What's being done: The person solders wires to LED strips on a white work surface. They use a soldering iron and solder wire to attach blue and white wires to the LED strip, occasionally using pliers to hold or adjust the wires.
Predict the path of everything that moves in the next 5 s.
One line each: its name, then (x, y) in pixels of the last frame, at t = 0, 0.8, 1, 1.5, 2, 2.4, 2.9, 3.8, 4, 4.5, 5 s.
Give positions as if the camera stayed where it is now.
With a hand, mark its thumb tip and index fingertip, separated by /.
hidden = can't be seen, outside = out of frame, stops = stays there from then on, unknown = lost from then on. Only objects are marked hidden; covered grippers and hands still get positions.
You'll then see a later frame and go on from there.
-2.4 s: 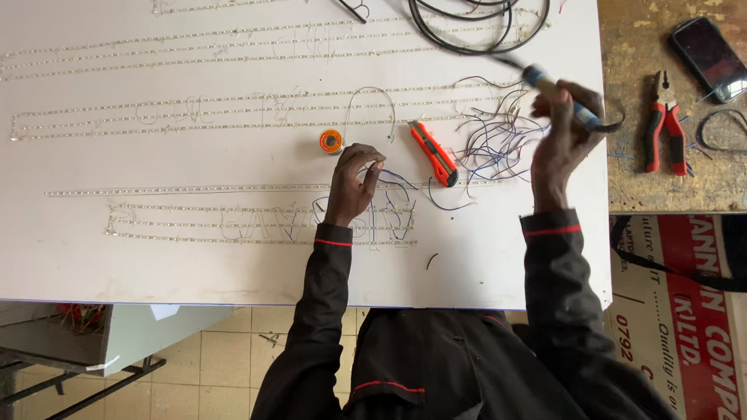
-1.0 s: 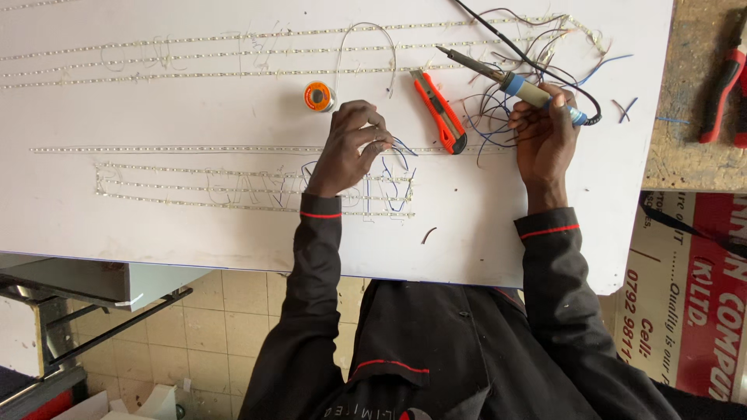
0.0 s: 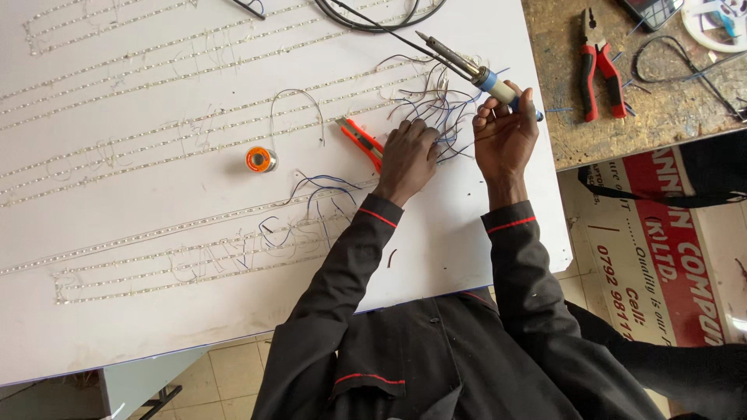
blue-handled soldering iron: (486, 79) (398, 132) (391, 134) (393, 140) (388, 145) stops
short thin wire: hidden (292, 187) (293, 160) (309, 146) stops
left hand: (436, 146)/(438, 138) (298, 182)/(304, 174) (291, 163)/(295, 152) (306, 145)/(310, 139) (309, 144)/(312, 146) (311, 145)/(315, 145) stops
right hand: (531, 93)/(507, 83) (443, 129)/(423, 122) (433, 133)/(418, 127) (431, 141)/(419, 133) (426, 146)/(414, 137) (425, 147)/(414, 138) (426, 146)/(414, 138) (426, 147)/(414, 140) (429, 145)/(419, 138) (425, 147)/(413, 141) (424, 148)/(413, 142)

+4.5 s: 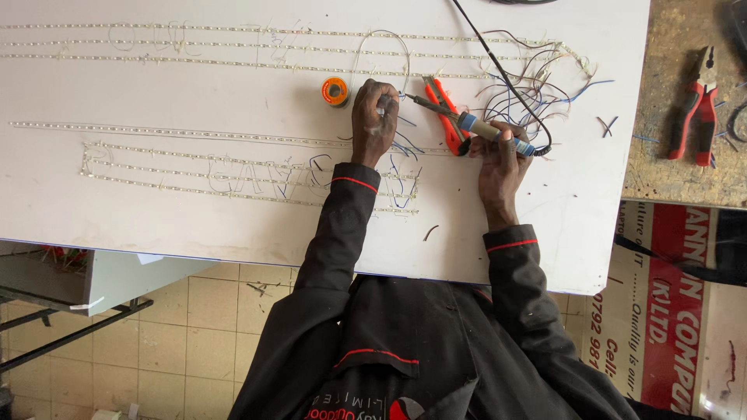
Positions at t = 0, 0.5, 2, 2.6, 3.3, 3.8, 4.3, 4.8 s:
blue-handled soldering iron: (468, 121) (469, 123) (476, 115) (481, 116) (623, 5) (591, 54) (613, 60) (544, 107)
short thin wire: (390, 97) (390, 98) (383, 120) (387, 112) (387, 112) (387, 112) (387, 112) hidden
left hand: (395, 98)/(396, 100) (393, 99)/(397, 100) (388, 136)/(388, 136) (379, 145)/(385, 144) (380, 144)/(390, 145) (469, 117)/(476, 116) (539, 109)/(540, 107) (403, 96)/(405, 90)
right hand: (508, 130)/(496, 121) (508, 131)/(496, 123) (522, 128)/(503, 115) (527, 127)/(506, 115) (680, 38)/(661, 19) (637, 52)/(606, 66) (666, 58)/(629, 58) (588, 113)/(569, 107)

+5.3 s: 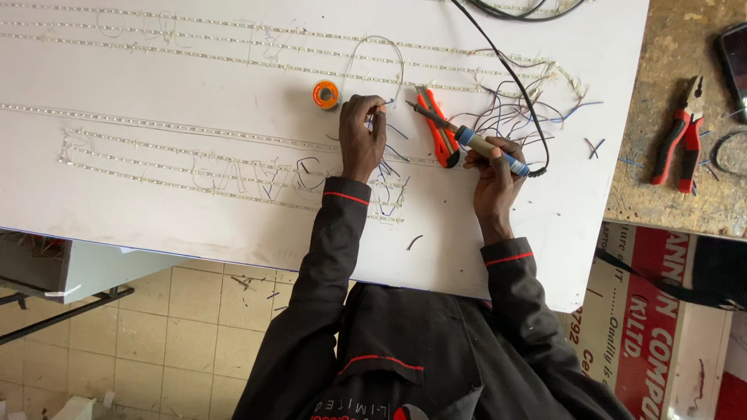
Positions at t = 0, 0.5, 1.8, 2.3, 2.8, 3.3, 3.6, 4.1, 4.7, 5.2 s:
blue-handled soldering iron: (466, 136) (456, 138) (455, 140) (454, 139) (463, 136) (475, 134) (510, 125) (556, 123) (552, 122) (476, 129)
short blue wire: (381, 105) (383, 107) (380, 113) (382, 113) (378, 107) (379, 115) (394, 132) (390, 128) hidden hidden
long blue wire: hidden hidden hidden hidden hidden hidden hidden hidden (406, 119) (389, 63)
left hand: (380, 106)/(385, 104) (382, 106)/(387, 103) (382, 108)/(389, 107) (383, 110)/(389, 111) (378, 106)/(383, 106) (382, 111)/(387, 112) (391, 146)/(397, 150) (479, 171)/(482, 169) (407, 123)/(405, 125) (390, 101)/(383, 102)
right hand: (497, 149)/(491, 138) (482, 152)/(478, 140) (481, 153)/(477, 140) (481, 153)/(476, 140) (495, 149)/(487, 137) (512, 149)/(500, 135) (554, 141)/(533, 128) (598, 148)/(578, 131) (590, 143)/(569, 129) (516, 142)/(502, 130)

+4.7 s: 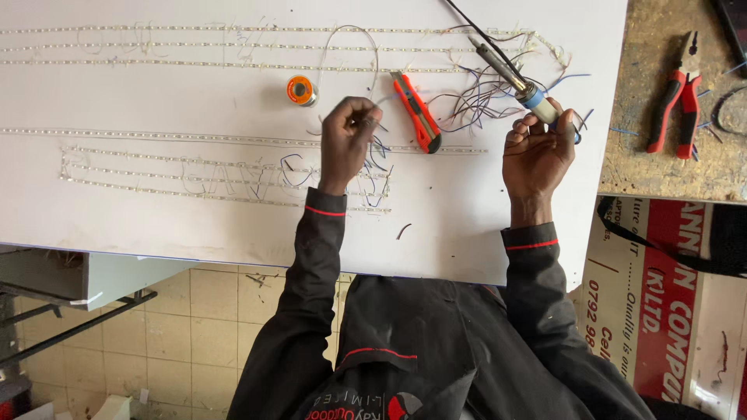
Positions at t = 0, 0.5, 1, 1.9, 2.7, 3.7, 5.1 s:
blue-handled soldering iron: (531, 96) (453, 111) (437, 119) (440, 119) (488, 105) (650, 0) (639, 20)
red and black pliers: (680, 91) (680, 91) (680, 91) (680, 91) (680, 91) (680, 91) (527, 122)
long blue wire: (376, 107) (357, 52) (333, 114) (330, 95) (326, 82) (362, 71) (369, 78)
left hand: (377, 112)/(377, 114) (363, 91)/(357, 92) (362, 95)/(359, 93) (351, 92)/(355, 90) (352, 92)/(355, 93) (397, 79)/(396, 85) (416, 99)/(416, 97)
right hand: (571, 115)/(549, 102) (495, 120)/(481, 109) (473, 126)/(464, 117) (481, 127)/(469, 115) (545, 100)/(508, 99) (610, 52)/(617, 25) (507, 118)/(502, 98)

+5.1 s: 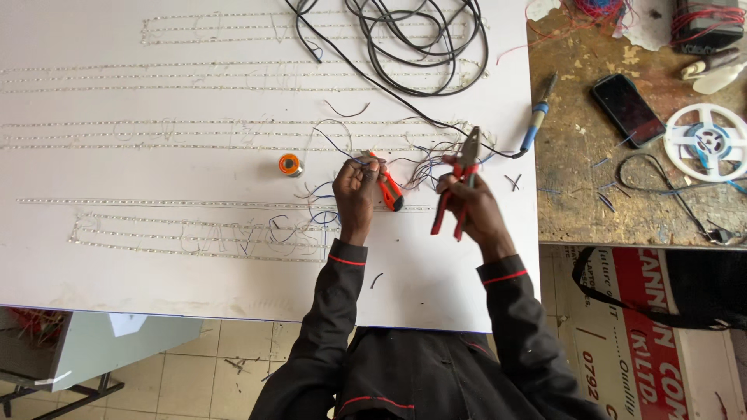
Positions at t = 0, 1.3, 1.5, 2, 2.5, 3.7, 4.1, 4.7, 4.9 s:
red and black pliers: (462, 178) (344, 180) (343, 181) (349, 188) (430, 184) (572, 194) stops
long blue wire: (340, 148) (290, 178) (290, 180) (286, 165) (269, 159) (349, 172) (355, 179) (387, 197) (392, 196)
left hand: (376, 163)/(376, 162) (326, 176)/(327, 170) (325, 179)/(328, 172) (302, 178)/(319, 179) (281, 166)/(288, 166) (353, 179)/(362, 176) (352, 182)/(345, 176) (392, 203)/(400, 199) (397, 199)/(403, 198)
right hand: (448, 177)/(445, 164) (333, 198)/(338, 149) (334, 198)/(339, 152) (349, 219)/(340, 185) (407, 187)/(432, 164) (382, 200)/(386, 182) (385, 201)/(385, 198) (398, 198)/(396, 196) (403, 201)/(403, 198)

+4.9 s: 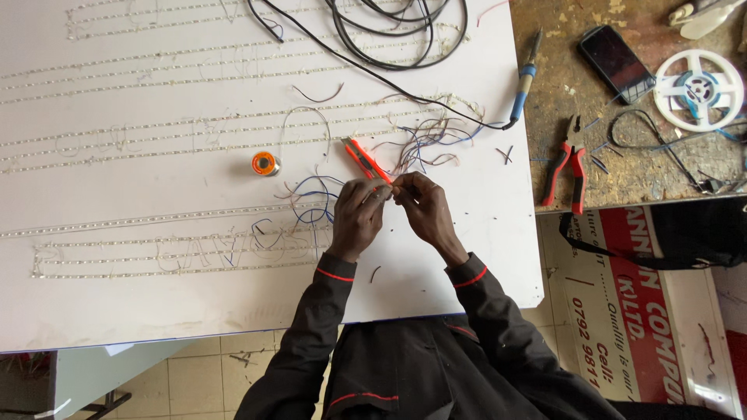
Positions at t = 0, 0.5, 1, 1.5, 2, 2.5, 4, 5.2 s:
blue-handled soldering iron: (526, 75) (526, 75) (562, 49) (489, 124) (390, 168) (383, 175) stops
long blue wire: (381, 187) (346, 172) (295, 168) (295, 162) stops
left hand: (387, 190)/(393, 189) (356, 180)/(364, 174) (305, 173)/(311, 165) (318, 175)/(324, 173) (314, 166)/(318, 166) (321, 168)/(324, 167) stops
right hand: (393, 190)/(393, 187) (523, 118)/(505, 97) (545, 70)/(545, 59) (534, 92)/(522, 101) (415, 172)/(409, 165) (405, 179)/(401, 169) stops

